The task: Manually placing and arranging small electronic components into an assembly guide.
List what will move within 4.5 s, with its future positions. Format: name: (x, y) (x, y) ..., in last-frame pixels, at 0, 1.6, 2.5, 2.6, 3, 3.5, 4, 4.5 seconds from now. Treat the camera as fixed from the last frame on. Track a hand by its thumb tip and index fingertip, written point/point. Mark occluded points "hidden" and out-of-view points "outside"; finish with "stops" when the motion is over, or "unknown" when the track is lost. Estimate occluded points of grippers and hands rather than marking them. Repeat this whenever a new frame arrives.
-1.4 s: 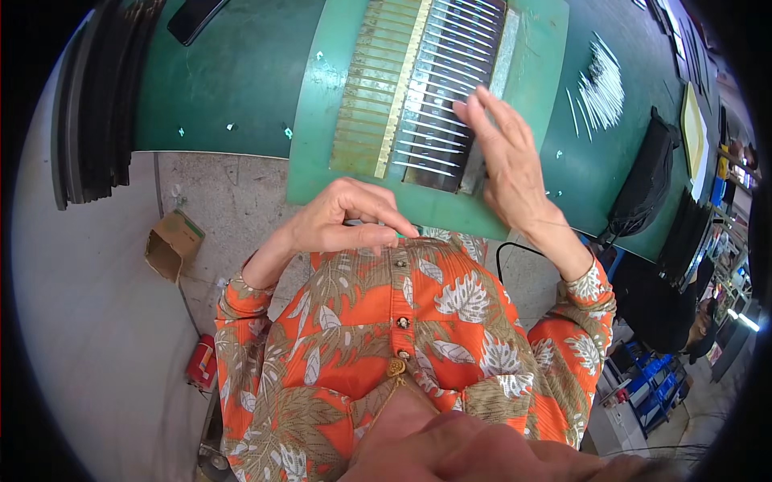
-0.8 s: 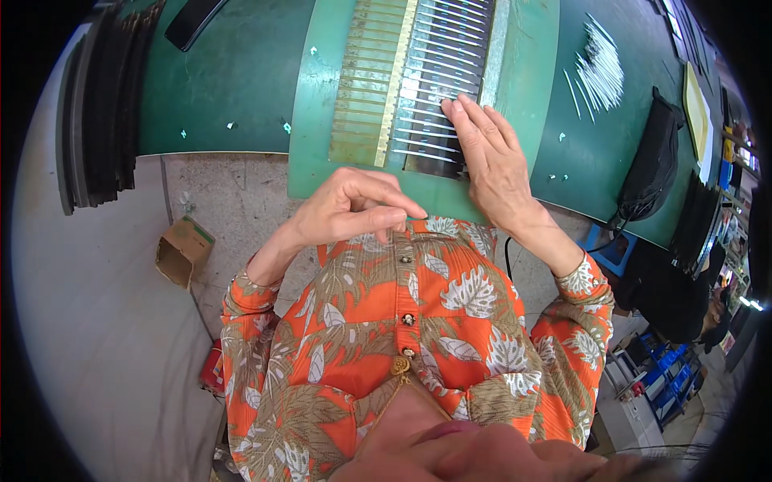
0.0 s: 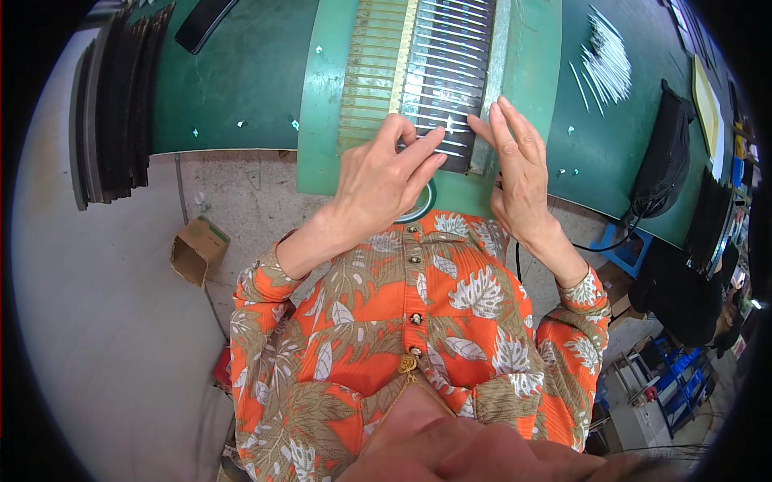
green tape roll: (408, 196) (430, 197) (404, 204) (402, 204) (396, 205) (400, 202) (388, 202) (381, 200)
left hand: (439, 162)/(438, 137) (460, 159)/(461, 135) (429, 160)/(433, 131) (428, 158)/(432, 132) (423, 160)/(426, 136) (425, 158)/(427, 136) (403, 167)/(403, 138) (397, 177)/(390, 160)
right hand: (505, 164)/(495, 104) (512, 145)/(475, 111) (494, 154)/(455, 119) (491, 155)/(452, 121) (497, 148)/(457, 104) (494, 149)/(445, 122) (486, 152)/(435, 121) (495, 150)/(438, 122)

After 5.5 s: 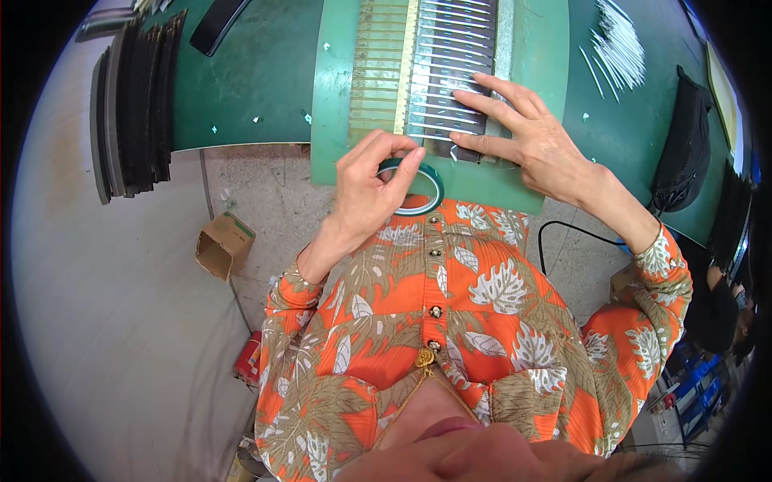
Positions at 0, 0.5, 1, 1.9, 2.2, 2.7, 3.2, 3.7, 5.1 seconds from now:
green tape roll: (410, 187) (423, 200) (413, 217) (424, 212) (383, 182) (266, 54) (277, 56) (284, 62) (284, 62)
dark slotted plate filled with white pins: (454, 65) (454, 65) (454, 65) (454, 65) (454, 65) (454, 65) (454, 65) (464, 47) hidden
black thread snips: hidden hidden hidden hidden (523, 153) (500, 157) (594, 124) (601, 146) (601, 146)
left hand: (420, 152)/(413, 148) (396, 181)/(398, 153) (381, 181)/(397, 177) (361, 164)/(385, 179) (291, 169)/(314, 167) (234, 85)/(237, 74) (249, 42)/(257, 24) outside unknown
right hand: (510, 150)/(458, 135) (482, 154)/(425, 140) (478, 121)/(477, 96) (420, 175)/(399, 156) (444, 162)/(407, 131) (437, 110)/(374, 91) (588, 91)/(589, 37) unknown

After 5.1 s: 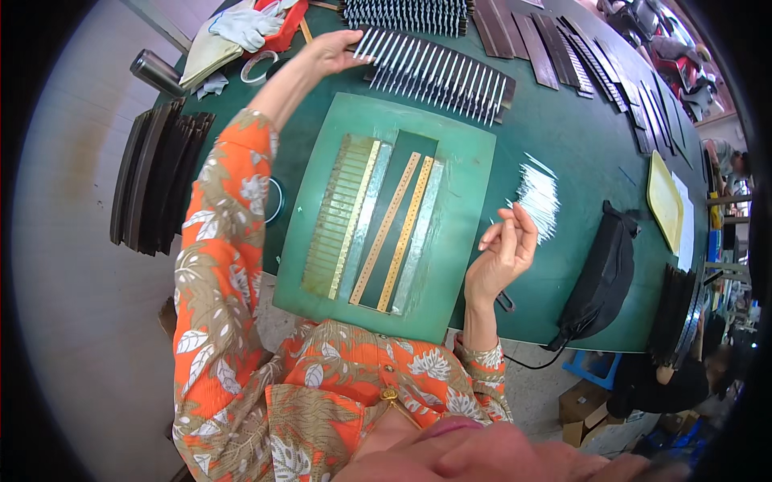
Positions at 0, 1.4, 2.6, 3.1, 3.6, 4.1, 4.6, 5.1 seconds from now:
dark slotted plate filled with white pins: (434, 67) (400, 130) stops
dark slotted plate: hidden (91, 291) (252, 362) (244, 360) (246, 373) (263, 385) (268, 397) (381, 354)
strip of clear greenish tape: hidden hidden hidden (306, 268) (319, 288) (320, 303) (319, 312) (322, 346)
left hand: (366, 32)/(372, 36) (98, 293)/(89, 276) (249, 353)/(262, 337) (210, 338)/(219, 304) (218, 360)/(229, 329) (227, 352)/(242, 347) (235, 363)/(237, 373) (201, 393)/(198, 398)
right hand: (512, 220)/(515, 204) (332, 397)/(331, 386) (269, 350)/(281, 349) (273, 346)/(275, 350) (267, 355)/(268, 346) (284, 369)/(294, 371) (291, 376)/(300, 380) (431, 350)/(421, 352)

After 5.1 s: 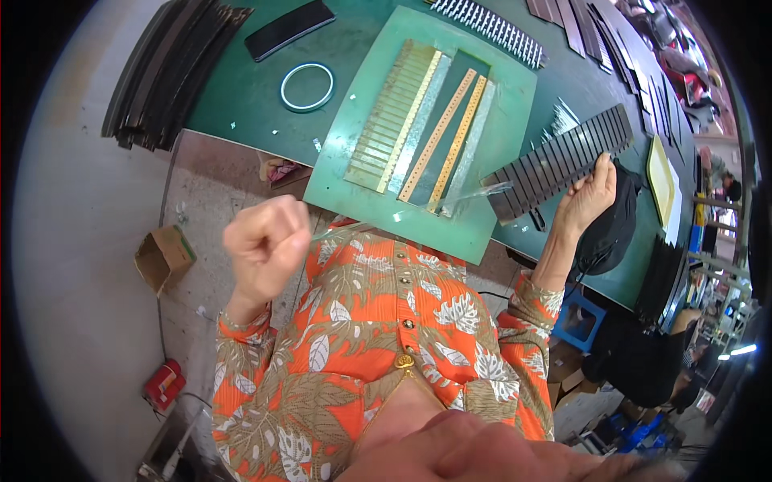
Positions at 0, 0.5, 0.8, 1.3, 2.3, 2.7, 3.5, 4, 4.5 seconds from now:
dark slotted plate: (558, 163) (489, 153) (468, 143) (446, 131) (485, 145) (450, 120) stops
strip of clear greenish tape: (404, 213) hidden hidden hidden (229, 99) stops
tan perforated strip: (437, 134) (437, 134) (437, 134) (437, 134) (423, 100) (421, 86) hidden hidden hidden
left hand: (289, 216)/(266, 241) (228, 99)/(224, 98) (240, 83)/(236, 78) (237, 65)/(234, 58) (400, 143)/(413, 122) (390, 136)/(404, 115) (441, 139)/(455, 123) (471, 142)/(484, 129) (463, 134)/(475, 119)
right hand: (608, 153)/(596, 159) (518, 103)/(516, 120) (479, 80)/(482, 99) (441, 62)/(445, 81) (503, 85)/(498, 96) (469, 60)/(468, 76) (552, 127)/(563, 124) (585, 139)/(588, 129) (586, 132)/(590, 126)

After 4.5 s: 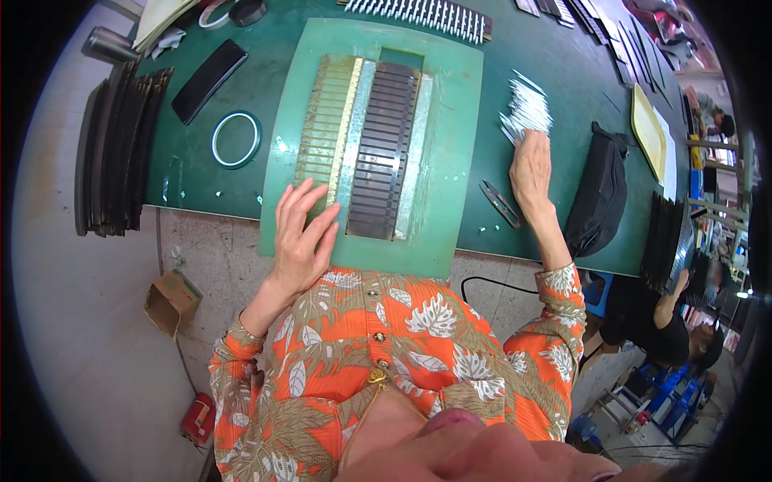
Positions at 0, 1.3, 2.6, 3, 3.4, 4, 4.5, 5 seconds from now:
bunch of white pins: (521, 130) (364, 201) (373, 50) (375, 42) (376, 45) (364, 73) (369, 76) (368, 50)
thin white pin: hidden (345, 215) (343, 61) (352, 51) (353, 54) (345, 59) stops
left hand: (331, 224)/(336, 206) (327, 211)/(329, 214) (314, 68)/(315, 65) (326, 61)/(336, 49) (327, 66)/(341, 55) (329, 76)/(333, 83) (327, 82)/(331, 90) (314, 68)/(313, 69)
right hand: (520, 140)/(524, 131) (354, 213)/(362, 220) (363, 59)/(367, 66) (367, 50)/(371, 56) (368, 54)/(375, 57) (348, 85)/(356, 88) (356, 89)/(362, 95) (357, 59)/(362, 67)

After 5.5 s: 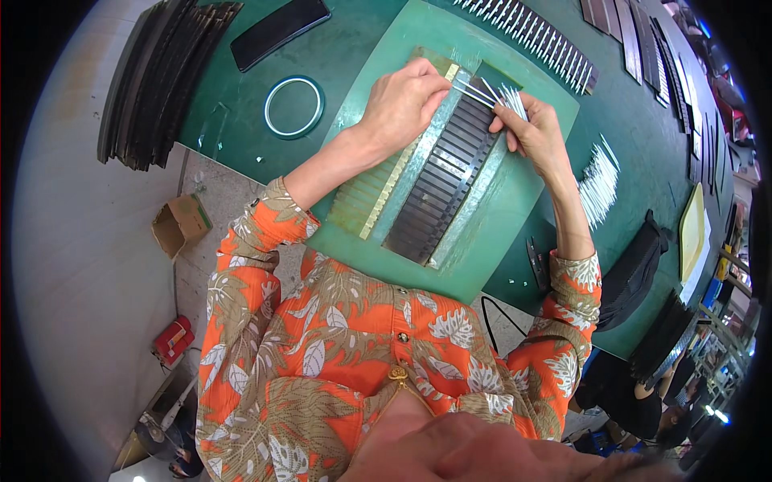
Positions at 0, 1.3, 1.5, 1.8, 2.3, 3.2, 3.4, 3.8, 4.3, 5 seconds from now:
bunch of white pins: (510, 102) (510, 118) (511, 118) (503, 113) (504, 127) (494, 143) (505, 125) (505, 127) (501, 126) (487, 150)
thin white pin: hidden hidden hidden hidden hidden (457, 144) (464, 118) (465, 118) (471, 123) (464, 129)
left hand: (441, 96)/(447, 88) (440, 103)/(436, 102) (438, 105)/(438, 98) (438, 111)/(447, 101) (444, 124)/(461, 110) (431, 127)/(432, 128) (432, 115)/(433, 107) (431, 114)/(434, 109) (432, 134)/(451, 122) (434, 140)/(436, 145)
right hand: (497, 105)/(497, 115) (492, 120)/(491, 127) (494, 117)/(493, 125) (486, 115)/(486, 121) (493, 134)/(493, 110) (482, 151)/(482, 158) (492, 131)/(493, 135) (493, 130)/(493, 135) (490, 131)/(492, 132) (477, 159)/(474, 160)

